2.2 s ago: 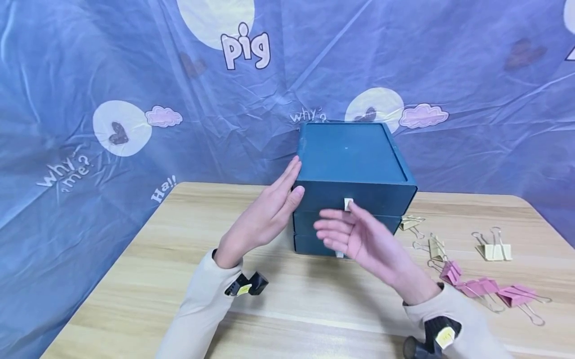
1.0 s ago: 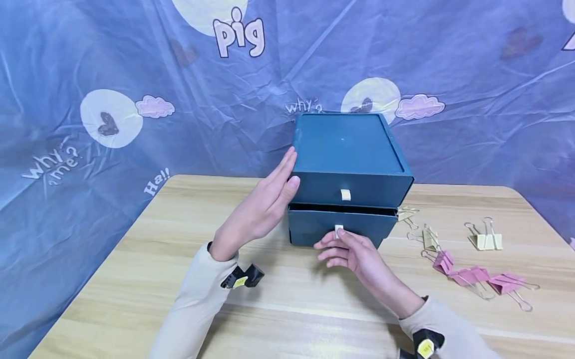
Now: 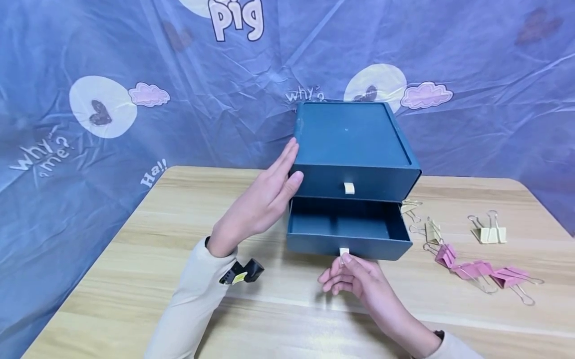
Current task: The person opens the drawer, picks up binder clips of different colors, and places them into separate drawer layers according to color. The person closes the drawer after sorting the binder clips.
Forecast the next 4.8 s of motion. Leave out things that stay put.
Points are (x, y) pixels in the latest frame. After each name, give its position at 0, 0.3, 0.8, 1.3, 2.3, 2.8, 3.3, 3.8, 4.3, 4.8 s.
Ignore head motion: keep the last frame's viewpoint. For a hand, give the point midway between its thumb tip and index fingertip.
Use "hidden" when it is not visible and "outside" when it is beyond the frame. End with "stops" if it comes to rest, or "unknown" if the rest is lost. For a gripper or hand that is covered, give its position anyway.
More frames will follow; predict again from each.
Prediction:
teal middle drawer with cream pull tab: (347, 235) (348, 242) (349, 247) (349, 253) (353, 267) (347, 271) (359, 273) (357, 271) (355, 265) (357, 262)
right hand: (343, 269) (346, 279) (348, 291) (343, 295) (342, 319) (338, 328) (360, 335) (354, 330) (351, 317) (356, 320)

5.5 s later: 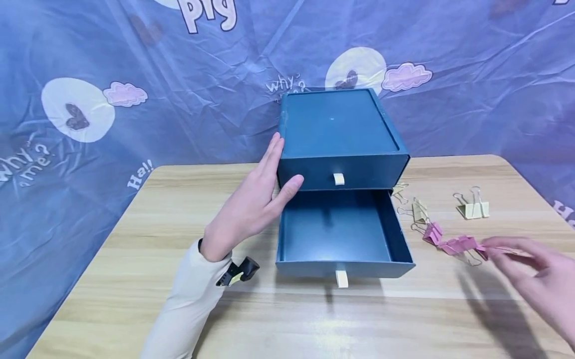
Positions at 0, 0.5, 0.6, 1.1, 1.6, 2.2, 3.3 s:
right hand: (494, 252) (516, 250) (512, 252) (506, 255) (489, 253) (501, 254) unknown

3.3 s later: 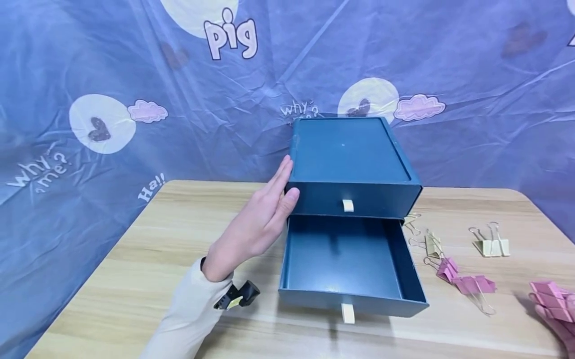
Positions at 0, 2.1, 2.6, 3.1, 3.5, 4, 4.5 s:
pink binder clip: hidden hidden (508, 310) (505, 290) (441, 258) (379, 244) (363, 246)

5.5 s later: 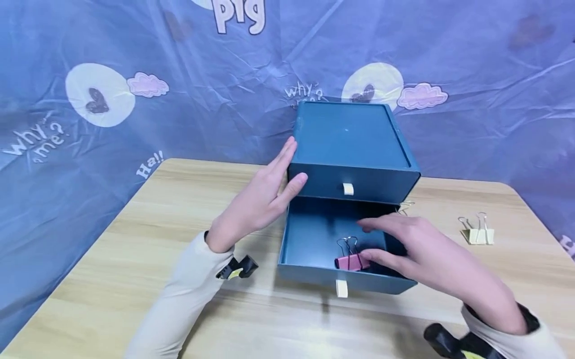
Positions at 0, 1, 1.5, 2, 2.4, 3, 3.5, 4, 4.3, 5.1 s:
pink binder clip: (473, 266) (473, 266) (467, 263) (470, 265) (475, 269) (458, 267) (446, 238) (359, 235) (332, 244) (327, 262)
right hand: (365, 240) (470, 258) (471, 268) (477, 267) (479, 267) (460, 269) (446, 240) (352, 241) (323, 251) (371, 224)

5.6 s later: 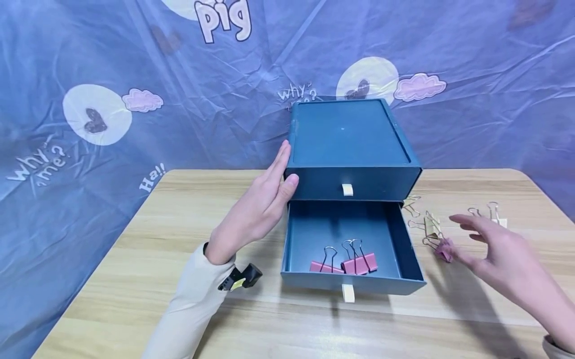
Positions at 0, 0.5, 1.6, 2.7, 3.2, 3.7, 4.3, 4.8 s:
pink binder clip: (445, 250) (444, 249) (449, 258) (408, 215) (347, 226) (333, 235) stops
right hand: (456, 237) (455, 251) (452, 256) (416, 224) (350, 227) (336, 237) (378, 280) (336, 330)

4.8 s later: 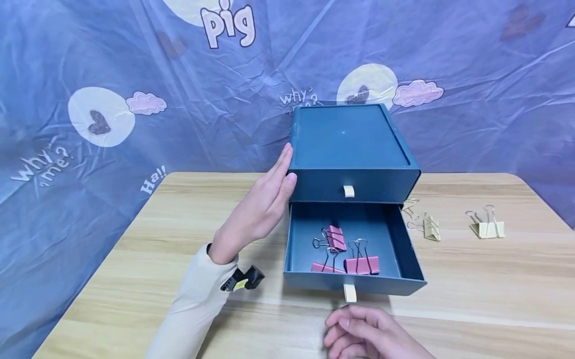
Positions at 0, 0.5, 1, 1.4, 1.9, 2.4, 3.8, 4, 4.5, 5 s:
teal middle drawer with cream pull tab: (349, 261) (351, 261) (352, 255) (350, 237) (346, 221) (345, 213) stops
right hand: (339, 328) (341, 310) (344, 299) (341, 272) (335, 240) (335, 233) (342, 241) stops

